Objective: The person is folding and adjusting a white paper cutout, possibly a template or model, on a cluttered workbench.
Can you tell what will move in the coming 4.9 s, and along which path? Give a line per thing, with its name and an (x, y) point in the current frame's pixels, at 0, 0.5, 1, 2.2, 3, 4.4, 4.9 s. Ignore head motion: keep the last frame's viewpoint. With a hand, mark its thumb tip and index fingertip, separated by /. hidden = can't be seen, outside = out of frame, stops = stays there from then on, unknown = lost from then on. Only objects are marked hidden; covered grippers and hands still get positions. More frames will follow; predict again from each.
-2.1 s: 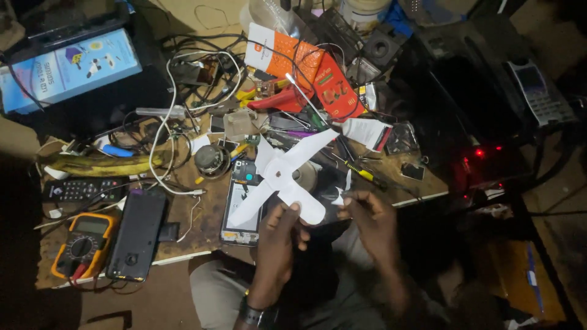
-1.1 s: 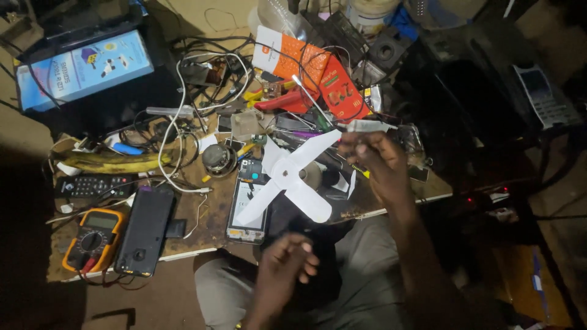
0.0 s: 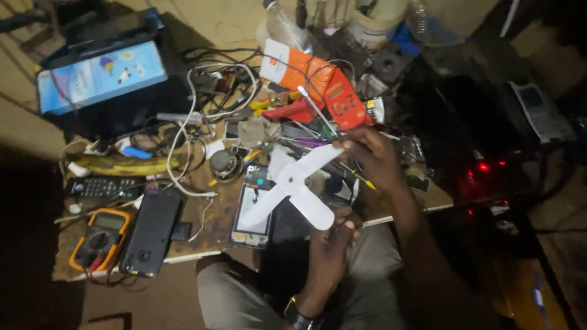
white four-blade paper cutout: (291, 180) (292, 183) (290, 176) (292, 179) (292, 174) (303, 195) (305, 196)
left hand: (349, 223)/(349, 212) (330, 207)/(336, 204) (317, 204)/(318, 205) (323, 204)/(329, 220) (324, 184)/(334, 163) (329, 160)/(324, 154) (326, 160)/(324, 160)
right hand: (345, 143)/(343, 140) (356, 228)/(353, 226) (352, 223)/(351, 217) (355, 216)/(351, 212) (360, 166)/(359, 160) (332, 160)/(334, 156) (335, 159)/(335, 155)

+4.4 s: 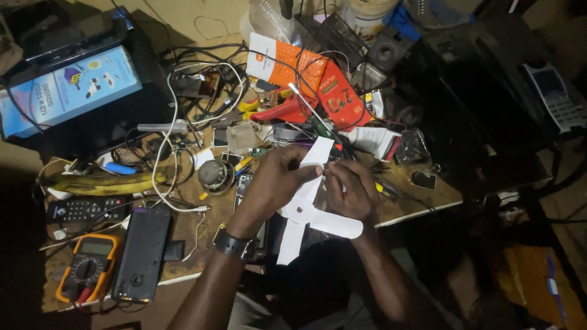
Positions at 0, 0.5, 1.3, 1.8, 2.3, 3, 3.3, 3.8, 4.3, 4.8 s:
white four-blade paper cutout: (299, 210) (302, 211) (303, 215) (299, 214) (301, 217) (304, 219) (301, 218) (301, 221) (293, 218) (282, 216)
small razor blade: (326, 171) (329, 168) (327, 168) (326, 168) (324, 166) (325, 164) (323, 161) (325, 160) (323, 161) hidden
left hand: (326, 170)/(320, 163) (322, 169)/(320, 169) (318, 170)/(322, 176) (325, 171)/(331, 177) (323, 173)/(329, 181) (322, 172)/(329, 177) (318, 173)/(324, 177) (321, 174)/(326, 184) (316, 177)/(322, 177) (321, 190)/(327, 178)
right hand: (329, 169)/(330, 165) (332, 168)/(332, 164) (329, 170)/(329, 168) (329, 178)/(331, 170) (329, 169)/(327, 164) (327, 163)/(328, 166) (320, 159)/(322, 159) (325, 158)/(322, 152) (321, 165)/(332, 159) (342, 169)/(337, 171)

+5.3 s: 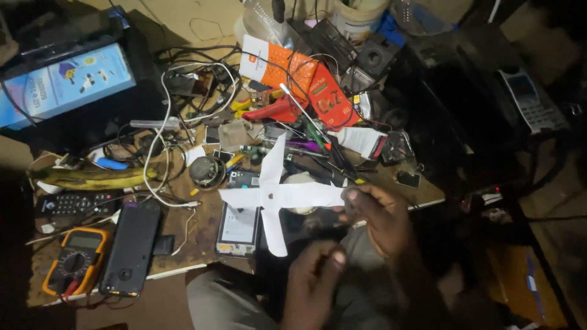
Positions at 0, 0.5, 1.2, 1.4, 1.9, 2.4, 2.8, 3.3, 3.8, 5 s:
white four-blade paper cutout: (271, 196) (269, 194) (274, 192) (275, 192) (279, 188) (279, 189) (281, 188) (283, 187) (281, 185) (272, 184)
left hand: (340, 255)/(343, 257) (305, 212)/(306, 206) (305, 220)/(306, 228) (304, 220)/(305, 228) (308, 222)/(308, 228) (308, 221)/(307, 203) (308, 220)/(308, 206) (309, 220)/(307, 202) (308, 218)/(309, 202) (299, 211)/(303, 202)
right hand: (351, 193)/(345, 194) (351, 228)/(342, 233) (321, 230)/(318, 229) (321, 231)/(318, 232) (318, 236)/(317, 237) (318, 235)/(318, 239) (317, 240)/(317, 243) (315, 244)/(315, 248) (314, 246)/(316, 251) (323, 237)/(320, 241)

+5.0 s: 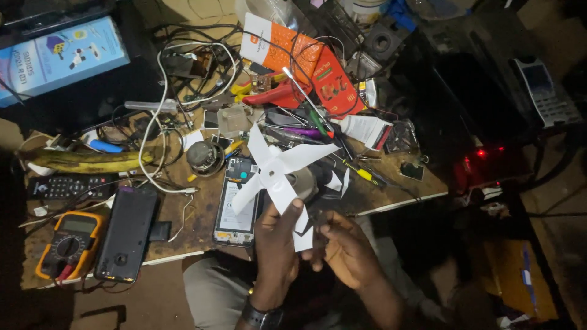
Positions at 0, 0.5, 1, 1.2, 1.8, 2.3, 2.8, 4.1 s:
small white paper offcut: (304, 241) (322, 233) (349, 183) stops
left hand: (299, 201)/(304, 192) (290, 201)/(298, 197) (296, 200)/(300, 206) (302, 197)/(308, 194) (309, 200)/(311, 212) (310, 199)/(311, 217) (312, 200)/(313, 212) (306, 199)/(304, 208)
right hand: (323, 227)/(320, 232) (335, 235)/(330, 236) (335, 222)/(334, 216) (323, 223)/(321, 220) (327, 217)/(321, 216) (323, 220)/(319, 222) (325, 219)/(320, 219) (326, 221)/(324, 220)

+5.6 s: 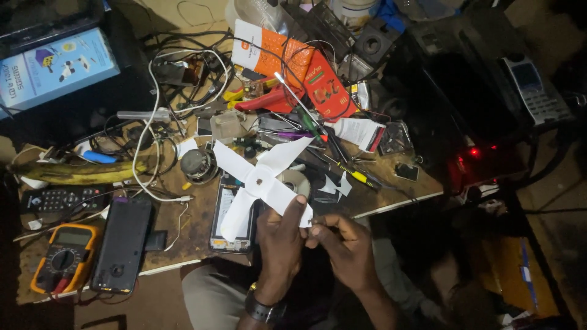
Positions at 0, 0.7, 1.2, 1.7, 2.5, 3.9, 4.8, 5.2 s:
left hand: (300, 197)/(302, 221) (302, 196)/(304, 213) (298, 197)/(304, 204) (300, 200)/(309, 217) (296, 199)/(294, 228) (292, 199)/(299, 223) stops

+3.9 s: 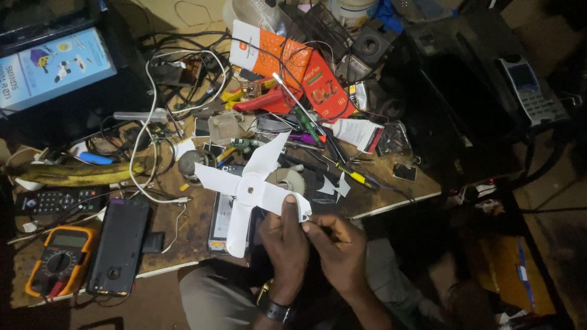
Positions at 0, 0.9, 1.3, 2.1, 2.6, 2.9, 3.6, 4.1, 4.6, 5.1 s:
left hand: (290, 201)/(297, 224) (288, 199)/(297, 220) (288, 198)/(297, 221) (293, 199)/(305, 207) (290, 201)/(298, 221) (289, 197)/(300, 202) (280, 207)/(286, 203) (238, 229)/(232, 224) (232, 239)/(235, 235) (233, 243)/(229, 234)
right hand: (308, 227)/(308, 221) (305, 225)/(305, 223) (305, 223)/(306, 223) (312, 222)/(311, 221) (308, 223)/(307, 221) (313, 218)/(316, 210) (347, 194)/(347, 191) (352, 192)/(346, 190) (345, 197)/(342, 196) (353, 201)/(351, 199)

